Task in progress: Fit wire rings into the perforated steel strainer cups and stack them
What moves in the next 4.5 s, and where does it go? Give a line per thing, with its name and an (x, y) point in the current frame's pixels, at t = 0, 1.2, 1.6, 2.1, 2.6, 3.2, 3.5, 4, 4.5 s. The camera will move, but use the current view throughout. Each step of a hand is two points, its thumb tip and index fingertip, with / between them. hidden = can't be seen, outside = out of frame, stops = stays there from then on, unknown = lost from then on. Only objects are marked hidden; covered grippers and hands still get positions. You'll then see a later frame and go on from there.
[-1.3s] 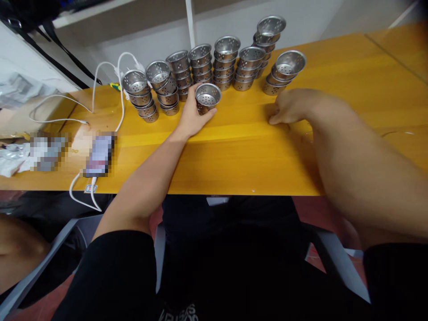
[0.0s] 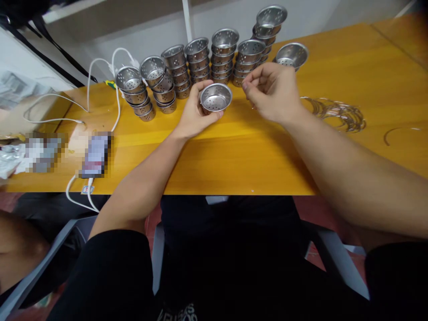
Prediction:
perforated steel strainer cup: (215, 99) (222, 106) (224, 109) (225, 109) (225, 109) (221, 106) stops
thin curved wire ring: (254, 98) (237, 108) (236, 107) (236, 107) (235, 107) (229, 106) (226, 105) stops
left hand: (219, 114)/(212, 81) (227, 123)/(224, 93) (231, 128)/(226, 97) (234, 125)/(226, 100) (232, 127)/(228, 98) (228, 125)/(225, 97) (226, 124)/(224, 97) (226, 122)/(223, 98) (228, 120)/(224, 96)
right hand: (230, 82)/(241, 87) (217, 101)/(233, 101) (219, 103)/(233, 103) (218, 104)/(234, 103) (219, 102)/(233, 101) (225, 103)/(235, 101) (220, 106)/(235, 103) (220, 110)/(233, 105) (219, 110)/(232, 103)

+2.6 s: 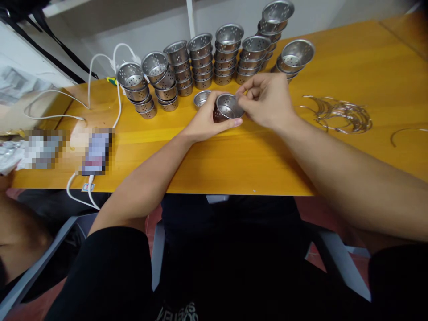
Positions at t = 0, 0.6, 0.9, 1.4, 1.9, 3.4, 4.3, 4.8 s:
perforated steel strainer cup: (227, 107) (224, 103) (224, 103) (223, 102) (222, 103) (203, 85) (204, 93) (199, 90)
thin curved wire ring: (238, 105) (231, 103) (228, 103) (226, 104) (226, 104) hidden hidden hidden
left hand: (235, 126)/(230, 96) (230, 123)/(227, 95) (228, 123)/(226, 95) (228, 121)/(225, 96) (230, 119)/(227, 94) (213, 99)/(202, 67) (210, 104)/(197, 85) (213, 105)/(199, 75)
right hand: (222, 100)/(236, 99) (228, 101)/(238, 99) (222, 104)/(238, 101) (223, 108)/(236, 103) (222, 108)/(235, 101) (241, 88)/(241, 82) (227, 104)/(233, 99) (281, 78)/(291, 58)

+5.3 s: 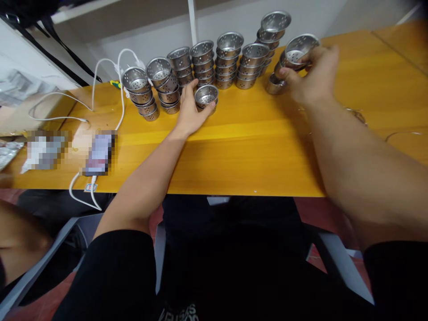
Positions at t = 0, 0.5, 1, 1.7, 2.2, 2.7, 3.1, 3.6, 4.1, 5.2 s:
perforated steel strainer cup: (265, 86) (225, 107) (223, 108) (223, 106) (221, 105) (221, 107) (220, 106) (218, 105) (223, 103) (227, 110)
perforated steel strainer cup: (275, 71) (231, 92) (237, 88) (264, 91) stops
thin curved wire ring: hidden hidden hidden hidden hidden hidden (296, 110) (302, 98) (255, 91) (235, 107)
left hand: (213, 104)/(199, 79) (230, 123)/(226, 78) (229, 123)/(223, 82) (227, 125)/(224, 94) (228, 123)/(222, 94) (228, 125)/(222, 95) (226, 123)/(221, 91) (226, 123)/(221, 90) (225, 121)/(221, 86) (236, 124)/(227, 98)

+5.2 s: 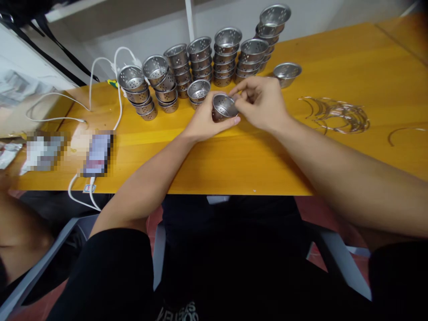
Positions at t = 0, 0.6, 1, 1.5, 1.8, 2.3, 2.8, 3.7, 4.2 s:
perforated steel strainer cup: (225, 108) (224, 105) (223, 104) (220, 103) (219, 101) (220, 102) (214, 94) (199, 85) (197, 85)
thin curved wire ring: (234, 105) (229, 106) (226, 106) (223, 103) (221, 102) (220, 104) hidden hidden hidden
left hand: (235, 122)/(226, 95) (231, 120)/(227, 94) (231, 119)/(227, 93) (228, 118)/(223, 89) (227, 118)/(221, 85) (225, 122)/(223, 84) (222, 112)/(213, 73) (210, 88)/(190, 62) (209, 94)/(188, 66)
right hand: (226, 104)/(229, 101) (225, 106)/(236, 103) (220, 108)/(234, 105) (223, 103)/(231, 97) (223, 113)/(226, 109) (225, 118)/(217, 113) (231, 100)/(227, 81) (228, 100)/(226, 95) (227, 101)/(226, 95)

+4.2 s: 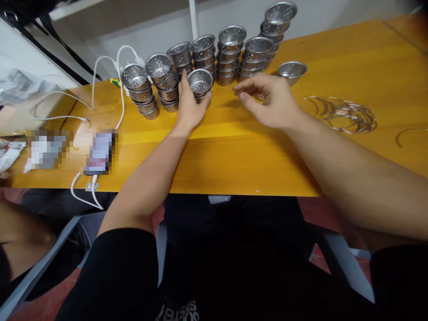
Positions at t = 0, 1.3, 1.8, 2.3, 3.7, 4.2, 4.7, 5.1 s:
thin curved wire ring: hidden hidden (315, 100) (312, 102) (260, 90) (258, 98) (243, 103) (242, 109)
left hand: (212, 93)/(191, 64) (233, 123)/(226, 83) (232, 123)/(227, 88) (231, 123)/(226, 87) (234, 123)/(228, 89) (231, 116)/(228, 89) (238, 118)/(231, 90) (238, 126)/(230, 93)
right hand: (230, 100)/(229, 94) (249, 102)/(247, 95) unknown

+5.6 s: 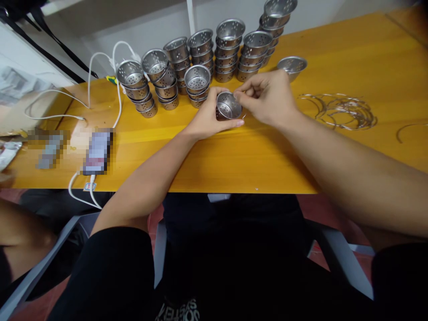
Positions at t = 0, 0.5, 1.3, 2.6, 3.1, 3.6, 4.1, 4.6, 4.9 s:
perforated steel strainer cup: (228, 105) (226, 104) (224, 103) (222, 102) (218, 82) (200, 68) (199, 71) (194, 73) (194, 73)
thin curved wire ring: (239, 106) (234, 101) (229, 105) (223, 104) (218, 85) hidden hidden hidden hidden
left hand: (238, 126)/(228, 93) (236, 117)/(229, 90) (232, 118)/(227, 92) (229, 117)/(223, 90) (227, 101)/(214, 55) (205, 82)/(187, 43) (209, 84)/(192, 45) (234, 102)/(241, 79) (226, 109)/(222, 83)
right hand: (222, 96)/(232, 100) (234, 94)/(233, 100) (234, 114)/(235, 104) (227, 119)/(223, 112) (237, 88)/(236, 75) (231, 98)/(231, 89) (229, 100)/(230, 94) (229, 98)/(231, 92) (232, 95)/(233, 89)

